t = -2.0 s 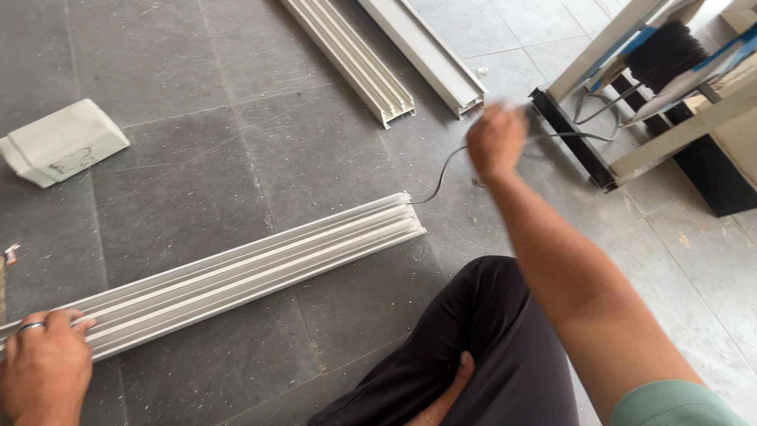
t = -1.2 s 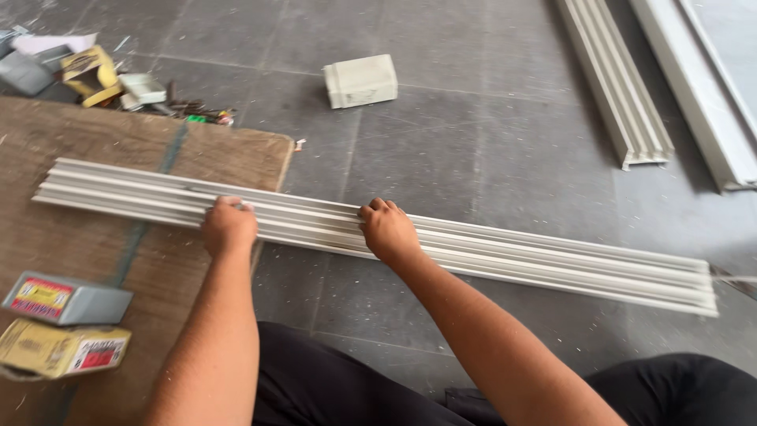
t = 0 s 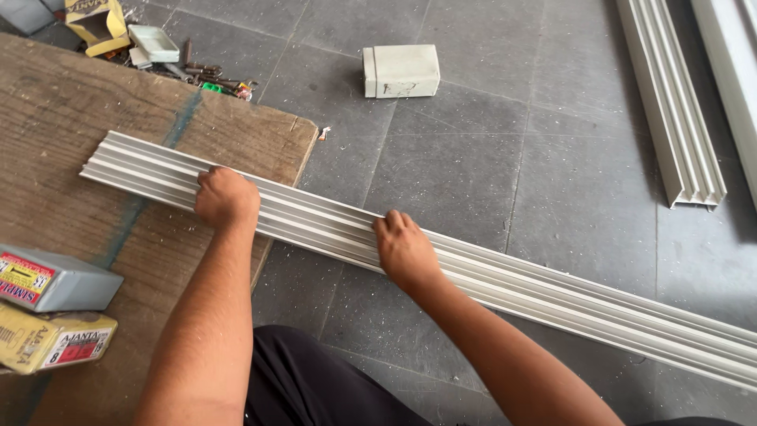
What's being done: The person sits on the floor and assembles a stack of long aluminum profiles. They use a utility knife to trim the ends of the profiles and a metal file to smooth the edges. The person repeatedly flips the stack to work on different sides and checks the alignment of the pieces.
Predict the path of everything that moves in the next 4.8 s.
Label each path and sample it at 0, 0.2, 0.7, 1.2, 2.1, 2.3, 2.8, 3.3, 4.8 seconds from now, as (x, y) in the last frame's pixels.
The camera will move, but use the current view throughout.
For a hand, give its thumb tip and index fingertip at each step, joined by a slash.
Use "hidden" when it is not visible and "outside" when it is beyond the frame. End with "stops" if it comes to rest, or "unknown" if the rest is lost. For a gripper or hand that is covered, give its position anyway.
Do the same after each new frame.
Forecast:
long white grooved aluminum profile: (408, 250) (440, 266) (464, 278) (332, 237) (339, 223) (312, 219) (286, 217) (239, 203) (391, 235)
thin gray sealing strip: outside outside outside outside outside (718, 336) (687, 334) (677, 344) (697, 343)
left hand: (241, 182)/(222, 184) (219, 179)/(197, 182) (141, 168)/(117, 173) (301, 169)/(285, 149) (339, 250)/(354, 209) (374, 274)/(374, 220) (530, 311)/(518, 266) (522, 307)/(511, 263) (524, 289)/(515, 247)
right hand: (389, 238)/(381, 222) (427, 252)/(413, 235) (447, 259)/(434, 247) (333, 232)/(320, 210) (573, 311)/(570, 306) (523, 295)/(524, 289) (585, 304)/(584, 298) (596, 303)/(596, 302) outside

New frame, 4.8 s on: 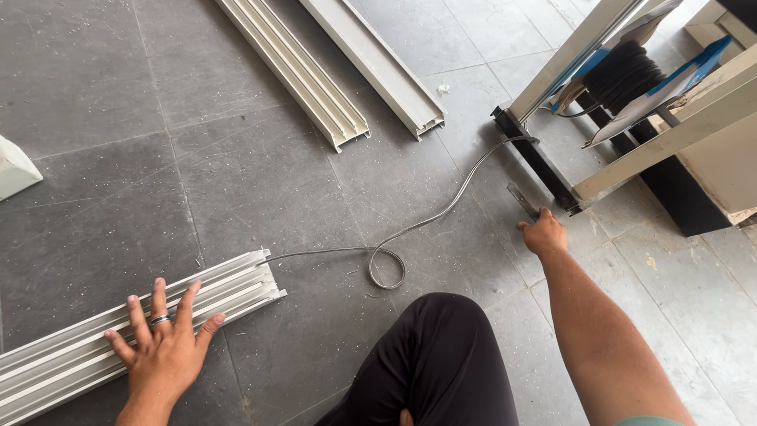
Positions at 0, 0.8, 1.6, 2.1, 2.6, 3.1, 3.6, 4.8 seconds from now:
long white grooved aluminum profile: (101, 346) outside (7, 384) (9, 388) (2, 388) outside outside outside
thin gray sealing strip: (384, 246) (360, 250) (355, 234) (350, 233) (345, 231) (323, 241) (345, 280) (394, 295)
flat metal knife blade with blue end: (524, 202) (260, 289) (239, 269) (246, 266) (240, 253) (283, 265) (277, 292) (277, 292)
left hand: (218, 315)/(195, 280) (238, 274)/(231, 268) (245, 268)/(239, 264) (242, 263)/(235, 258) (240, 261)/(233, 257) (210, 250)/(211, 248) (186, 332)/(177, 317) unknown
right hand: (521, 223)/(545, 209) (272, 302)/(273, 292) (252, 285)/(261, 279) (261, 274)/(268, 269) (247, 270)/(255, 265) (285, 278)/(296, 261) (247, 306)/(248, 296) outside/(101, 377)

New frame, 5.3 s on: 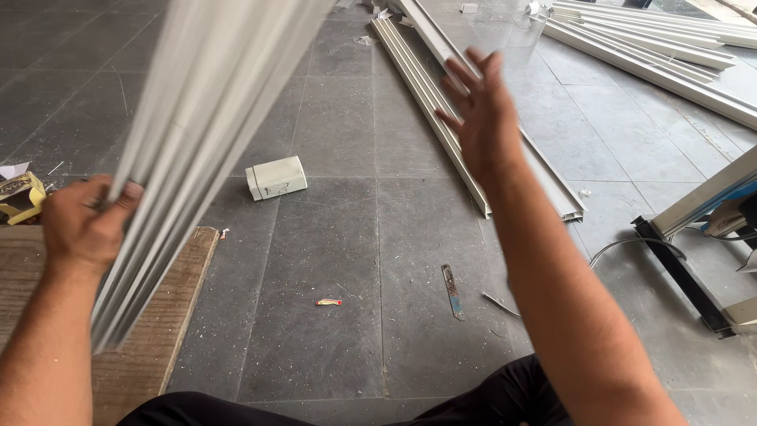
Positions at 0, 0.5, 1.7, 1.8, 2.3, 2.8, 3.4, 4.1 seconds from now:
long white grooved aluminum profile: (195, 118) (334, 225) (277, 295) (277, 296) (276, 282) (294, 283) stops
thin gray sealing strip: (603, 250) (603, 250) (557, 298) (545, 296) (522, 296) (537, 293) stops
left hand: (136, 185)/(135, 199) (190, 236)/(183, 235) (313, 321)/(306, 270) (316, 318)/(308, 270) (434, 291)/(432, 280) (439, 280)/(442, 279) (434, 283)/(437, 280) (432, 283)/(429, 280)
right hand: (498, 66)/(467, 60) (492, 196)/(470, 191) (499, 302)/(504, 295) (482, 294)/(486, 294) (442, 291)/(439, 295) (458, 286)/(455, 279) (461, 287)/(456, 284) (447, 288)/(449, 283)

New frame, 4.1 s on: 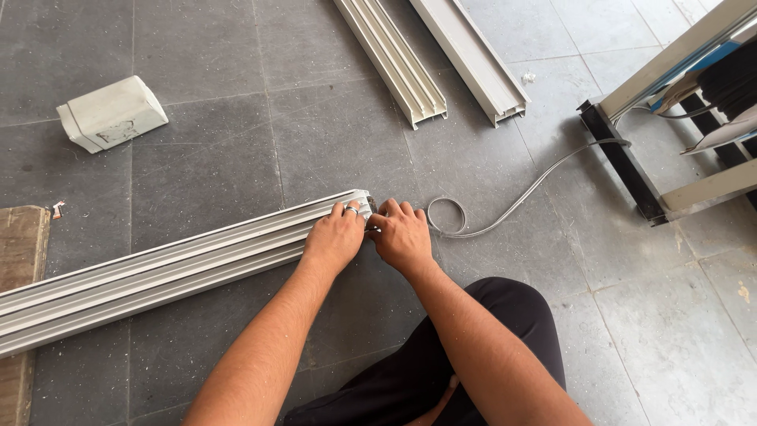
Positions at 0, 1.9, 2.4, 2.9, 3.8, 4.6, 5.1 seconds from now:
long white grooved aluminum profile: (160, 276) (169, 277) (246, 254) (224, 252) (267, 248) (238, 261) (275, 251)
thin gray sealing strip: (473, 233) (544, 206) (608, 167) (592, 153) hidden outside outside
left hand: (352, 229)/(349, 225) (59, 323)/(16, 325) unknown
right hand: (369, 234)/(371, 227) (405, 233)/(412, 224) (497, 212)/(508, 206) (411, 231)/(414, 219) (316, 258)/(314, 252) (335, 258)/(341, 254) (332, 262)/(334, 257)

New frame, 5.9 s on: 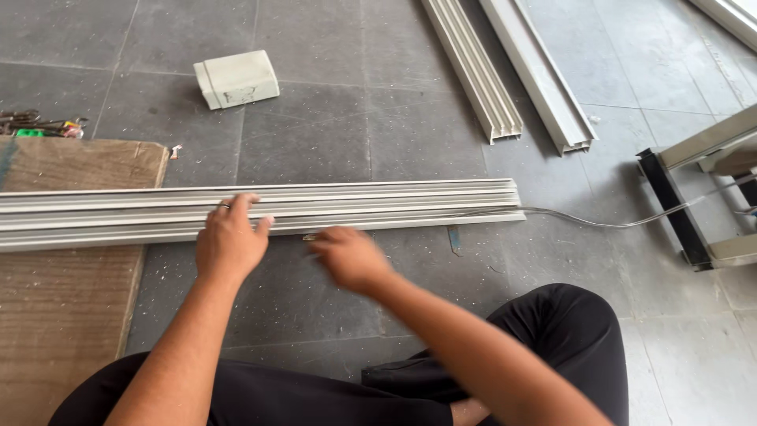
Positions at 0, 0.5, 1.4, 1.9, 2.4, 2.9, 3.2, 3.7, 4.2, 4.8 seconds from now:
long white grooved aluminum profile: (225, 212) (231, 214) (130, 218) (98, 224) (125, 228) (217, 216) (234, 213) (240, 210) (228, 210) (236, 205)
thin gray sealing strip: (591, 222) (609, 223) (545, 246) (535, 255) (551, 253) (573, 235) (581, 224) (603, 227) (608, 215) (597, 204)
left hand: (272, 217)/(255, 197) (282, 232)/(275, 219) (348, 257)/(330, 204) (345, 259)/(328, 207) (345, 262)/(324, 209) (390, 235)/(386, 220) (389, 226)/(393, 218) (388, 226)/(389, 221) (372, 228)/(369, 223) (397, 222)/(395, 214)
right hand: (323, 258)/(316, 248) (455, 226)/(455, 212) (461, 225)/(460, 224) (470, 226)/(470, 225) (471, 229)/(465, 218) (415, 230)/(414, 220) (418, 226)/(415, 220) (421, 228)/(428, 221) (424, 229)/(432, 219) (444, 214)/(439, 212)

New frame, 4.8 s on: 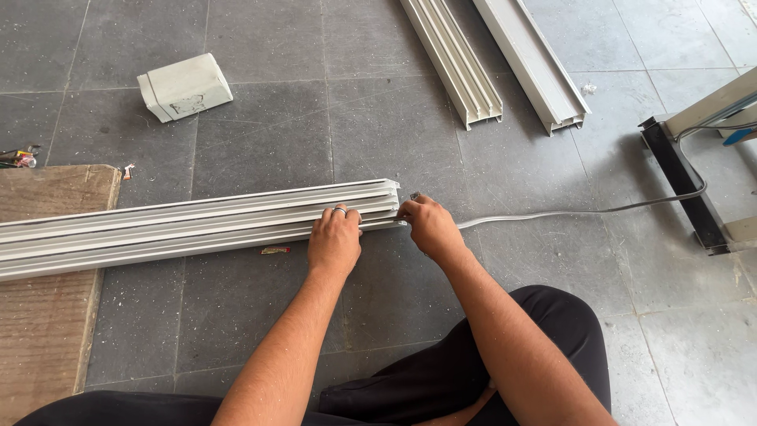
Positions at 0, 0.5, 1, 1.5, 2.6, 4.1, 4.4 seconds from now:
long white grooved aluminum profile: (172, 230) (182, 229) (188, 228) (195, 227) (169, 227) (162, 236) (165, 236)
thin gray sealing strip: (544, 214) (548, 209) (553, 222) (550, 225) (545, 254) (525, 266) (543, 262)
left hand: (357, 231)/(354, 223) (363, 232)/(360, 220) (378, 228)/(384, 219) (376, 226)/(382, 219) (353, 228)/(354, 221) (295, 248)/(287, 235) (299, 248)/(288, 235)
right hand: (409, 219)/(404, 216) (408, 225)/(404, 220) (412, 222)/(405, 219) (404, 226)/(402, 219) (380, 227)/(384, 221) (342, 264)/(337, 237) (415, 248)/(410, 229)

